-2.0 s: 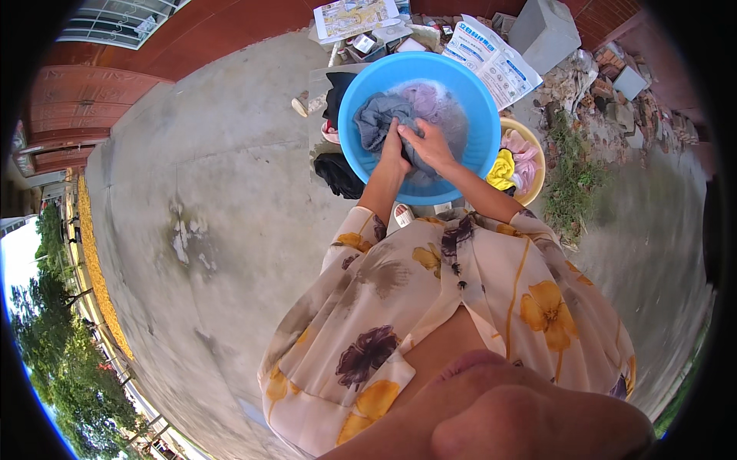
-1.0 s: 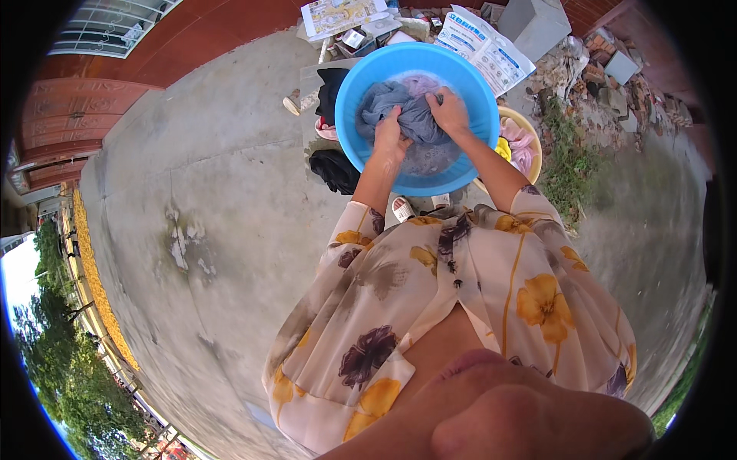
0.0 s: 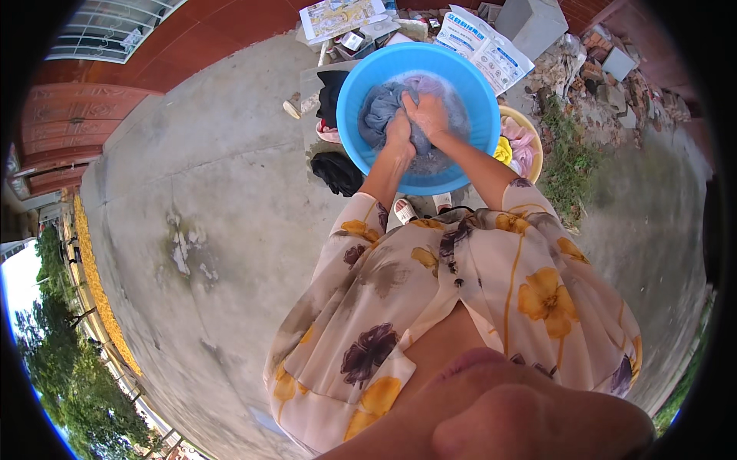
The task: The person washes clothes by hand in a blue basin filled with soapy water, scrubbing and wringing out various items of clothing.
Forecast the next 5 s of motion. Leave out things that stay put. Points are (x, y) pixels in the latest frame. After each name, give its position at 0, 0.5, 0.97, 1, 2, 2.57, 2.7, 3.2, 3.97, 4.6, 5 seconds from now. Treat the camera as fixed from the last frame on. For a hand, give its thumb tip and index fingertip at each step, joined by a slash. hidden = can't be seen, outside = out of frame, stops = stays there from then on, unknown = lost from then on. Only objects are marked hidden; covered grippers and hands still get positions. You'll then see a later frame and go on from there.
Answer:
gray-blue garment: (397, 117) (400, 120) (400, 116) (392, 116) (391, 116) (397, 134) (399, 142) (407, 139) (409, 147) (415, 143) (417, 147)
left hand: (394, 106)/(406, 106) (394, 112)/(407, 124) (395, 110)/(407, 110) (389, 110)/(401, 109) (388, 116)/(393, 114) (387, 139)/(384, 138) (372, 133)/(353, 130) (369, 120)/(357, 104) (389, 115)/(383, 118) (373, 109)/(387, 106) (386, 113)/(396, 112)
right hand: (393, 97)/(402, 107) (421, 103)/(435, 96) (405, 100)/(415, 104) (396, 102)/(405, 105) (391, 105)/(399, 102) (397, 127)/(402, 116) (397, 145)/(403, 137) (434, 125)/(441, 124) (415, 121)/(422, 115) (375, 105)/(380, 114) (385, 102)/(390, 113)

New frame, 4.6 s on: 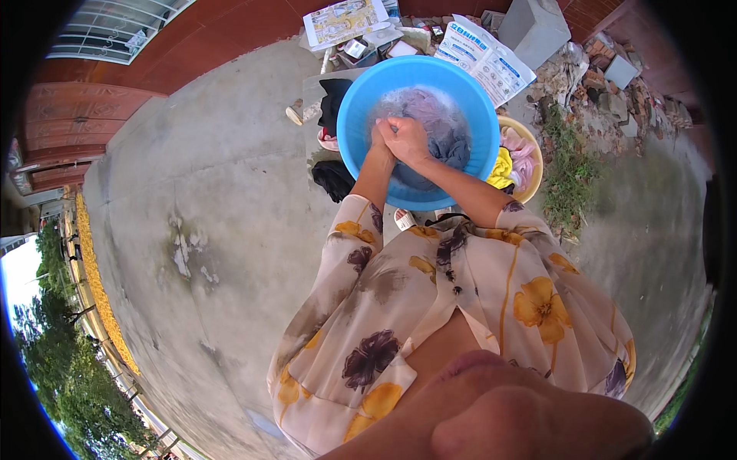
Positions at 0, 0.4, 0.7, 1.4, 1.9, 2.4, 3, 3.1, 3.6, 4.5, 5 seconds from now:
gray-blue garment: (431, 152) (431, 156) (434, 155) (429, 155) (434, 152) (421, 141) (420, 139) (417, 140) (424, 132) (409, 128) (417, 139)
left hand: (394, 113)/(407, 112) (406, 119)/(415, 119) (402, 115)/(411, 117) (406, 115)/(414, 114) (401, 119)/(412, 121) (402, 120)/(411, 124) (410, 125)/(413, 124) (406, 123)/(410, 121) (399, 124)/(402, 133) (401, 124)/(409, 123) (399, 116)/(416, 117)
right hand: (396, 110)/(399, 119) (406, 108)/(410, 120) (412, 113)/(416, 122) (411, 111)/(417, 119) (409, 116)/(414, 127) (419, 125)/(428, 120) (418, 115)/(426, 121) (410, 121)/(419, 126) (427, 122)/(448, 117) (417, 125)/(429, 122) (412, 125)/(425, 123)

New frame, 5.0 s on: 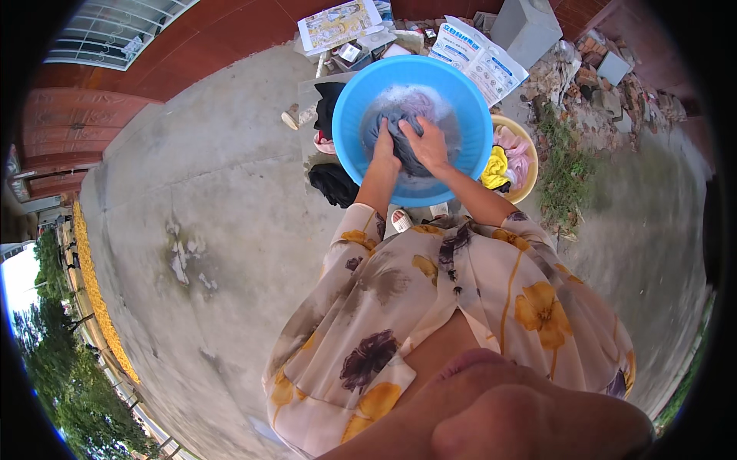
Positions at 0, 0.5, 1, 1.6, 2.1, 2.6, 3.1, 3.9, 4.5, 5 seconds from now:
gray-blue garment: (403, 140) (405, 133) (410, 146) (400, 142) (407, 137) (412, 153) (414, 152) (401, 159) (405, 139) (406, 137)
left hand: (384, 119)/(401, 118) (391, 125)/(399, 123) (397, 121)/(400, 131) (383, 119)/(390, 124) (370, 110)/(377, 106) (396, 132)/(382, 111) (394, 113)/(384, 106) (371, 107)/(382, 106) (359, 108)/(367, 113) (382, 118)/(360, 110)
right hand: (397, 126)/(410, 124) (404, 114)/(409, 124) (429, 126)/(443, 118) (403, 123)/(414, 121) (433, 123)/(430, 116) (402, 117)/(397, 99) (402, 100)/(406, 102) (374, 111)/(378, 111) (398, 88)/(405, 86) (396, 93)/(402, 93)

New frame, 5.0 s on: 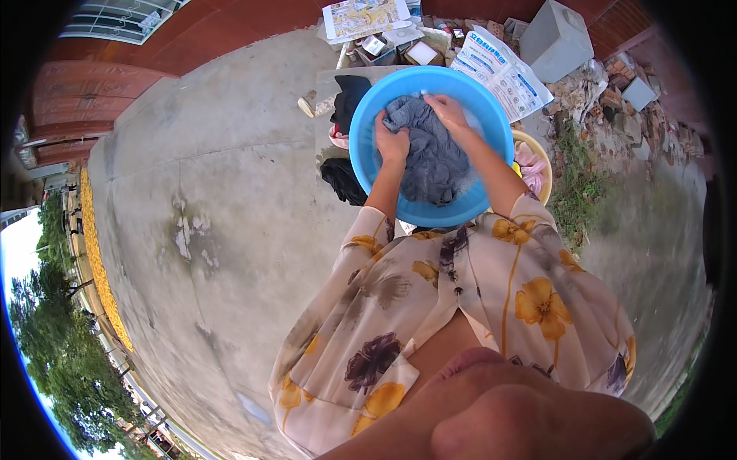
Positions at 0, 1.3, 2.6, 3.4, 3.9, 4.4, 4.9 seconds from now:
gray-blue garment: (426, 147) (424, 171) (430, 162) (426, 153) (428, 162) (425, 160) (420, 164)
left hand: (405, 125)/(384, 114) (388, 117)/(399, 116) (397, 115)/(406, 113) (387, 126)/(394, 123) (388, 114)/(400, 114) (381, 119)/(395, 116) (379, 123)/(390, 120)
right hand: (422, 101)/(428, 101) (390, 117)/(398, 119) (404, 110)/(411, 107) (412, 113)/(417, 99) (396, 112)/(405, 105) (397, 108)/(408, 102) (387, 126)/(393, 120)

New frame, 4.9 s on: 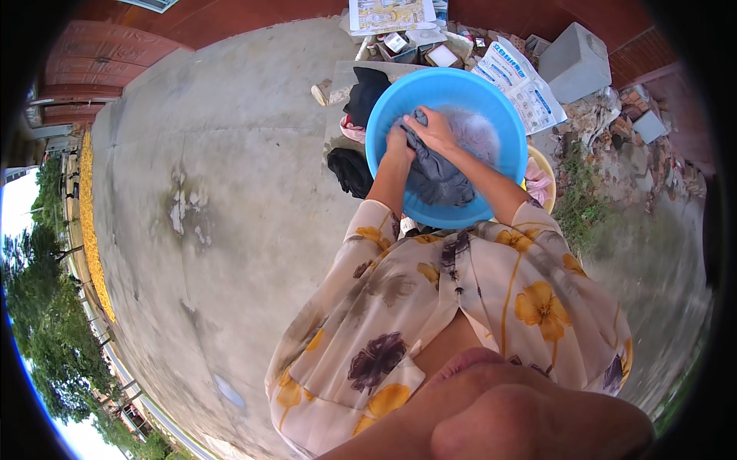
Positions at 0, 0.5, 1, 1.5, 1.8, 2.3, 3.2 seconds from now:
gray-blue garment: (432, 163) (438, 169) (436, 153) (439, 150) (440, 152) (436, 173) (442, 152)
left hand: (396, 117)/(407, 115) (404, 112)/(419, 119) (417, 125)/(413, 116) (416, 124)/(408, 114) (420, 122)/(407, 113) (401, 111)/(411, 109) (405, 110)/(409, 114)
right hand: (405, 120)/(412, 116) (408, 118)/(419, 114) (454, 129)/(454, 127) (441, 108)/(447, 105) (436, 110)/(440, 102) (406, 119)/(413, 118) (447, 115)/(453, 112)

